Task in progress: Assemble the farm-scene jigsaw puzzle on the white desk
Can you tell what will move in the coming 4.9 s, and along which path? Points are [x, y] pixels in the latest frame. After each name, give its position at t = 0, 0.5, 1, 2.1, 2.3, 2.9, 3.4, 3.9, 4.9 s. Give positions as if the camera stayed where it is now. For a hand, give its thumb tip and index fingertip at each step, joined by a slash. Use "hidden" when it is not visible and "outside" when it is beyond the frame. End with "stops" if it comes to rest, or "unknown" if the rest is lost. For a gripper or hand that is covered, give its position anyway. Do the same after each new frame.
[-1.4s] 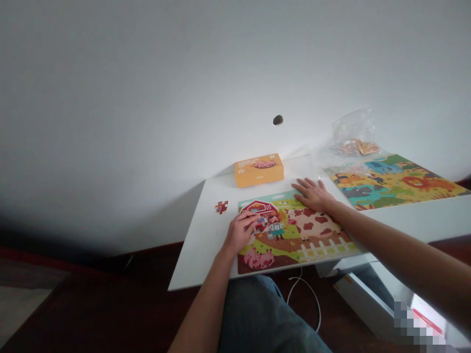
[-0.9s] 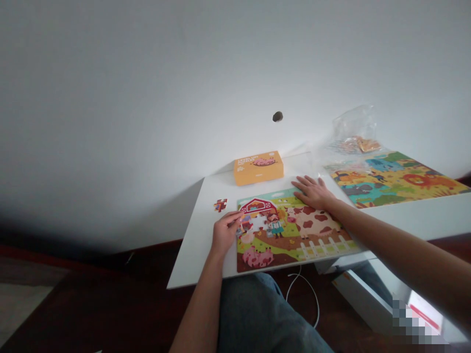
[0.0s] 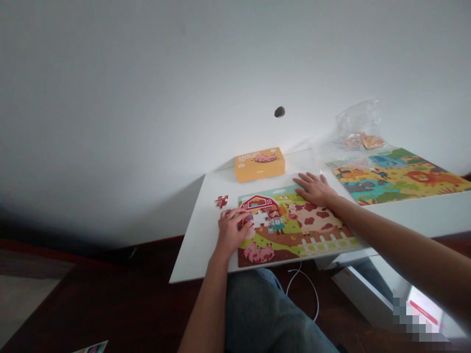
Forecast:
dark red jigsaw piece: [222, 201] [222, 201] [223, 203] [260, 218] [260, 218] [260, 218] [260, 218] hidden hidden
left hand: [249, 222]/[250, 215] [246, 219]/[244, 211] [228, 204]/[223, 202] [261, 222]/[265, 217] [260, 222]/[265, 217] [258, 220]/[263, 213] [258, 221]/[261, 209] [268, 218]/[263, 201] [268, 219]/[263, 202]

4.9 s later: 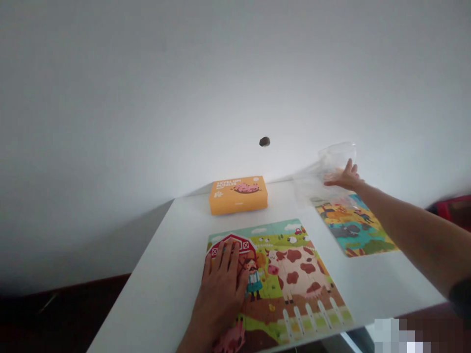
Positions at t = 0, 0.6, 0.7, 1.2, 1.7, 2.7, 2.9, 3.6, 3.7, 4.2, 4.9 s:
farm-scene jigsaw puzzle: [270, 279] [270, 279] [270, 279] [270, 279] [270, 279] [285, 285] [297, 287] [373, 263] [384, 262] [395, 251] [394, 256]
safari animal jigsaw puzzle: [361, 222] [361, 222] [361, 222] [361, 222] [362, 211] [335, 194] stops
clear bag of puzzle pieces: [338, 165] [315, 164] [297, 156] [251, 175] stops
empty clear plastic bag: [313, 189] [289, 165] [270, 160] [223, 199] [234, 216] [234, 216] [234, 216] [234, 216] [234, 216] [234, 216] [227, 218]
left hand: [244, 272]/[239, 246] [245, 273]/[240, 247] [245, 272]/[239, 247] [244, 270]/[239, 245] [244, 270]/[238, 244] [262, 277]/[256, 249] [272, 277]/[265, 249] [350, 254]/[330, 229] [358, 252]/[336, 228] [374, 244]/[350, 223] [238, 230]/[230, 221]
right hand: [323, 183]/[349, 160] [311, 156]/[313, 153] [297, 145]/[298, 140] [258, 187]/[265, 171] [325, 211]/[331, 200] [306, 273]/[303, 243] [319, 274]/[314, 243] [387, 251]/[375, 226] [395, 250]/[383, 225] [405, 239]/[391, 217] [355, 222]/[346, 208]

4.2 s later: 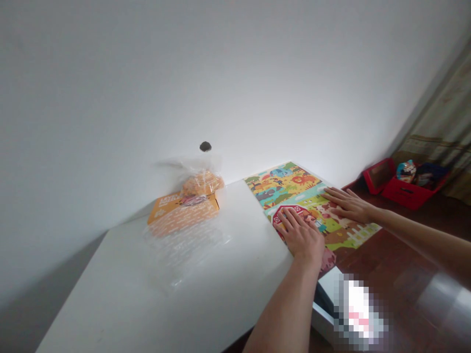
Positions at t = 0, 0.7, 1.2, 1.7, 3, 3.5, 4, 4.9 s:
clear bag of puzzle pieces: [201, 180] [201, 180] [201, 180] [201, 180] [154, 229] [168, 235] [175, 234] [189, 240]
empty clear plastic bag: [188, 252] [168, 236] [195, 229] hidden [278, 182] [278, 182] hidden hidden
orange puzzle box: [184, 210] [184, 210] [184, 210] [184, 210] hidden [206, 189] [224, 187] [263, 183]
left hand: [309, 221]/[293, 208] [187, 247]/[179, 239] [150, 253]/[153, 247] [173, 231]/[156, 221] [136, 235]/[132, 229] [147, 238]/[146, 231] [150, 235]/[152, 230] [143, 238]/[161, 226]
right hand: [333, 209]/[323, 194] [295, 207]/[289, 195] [220, 229]/[215, 216] unknown

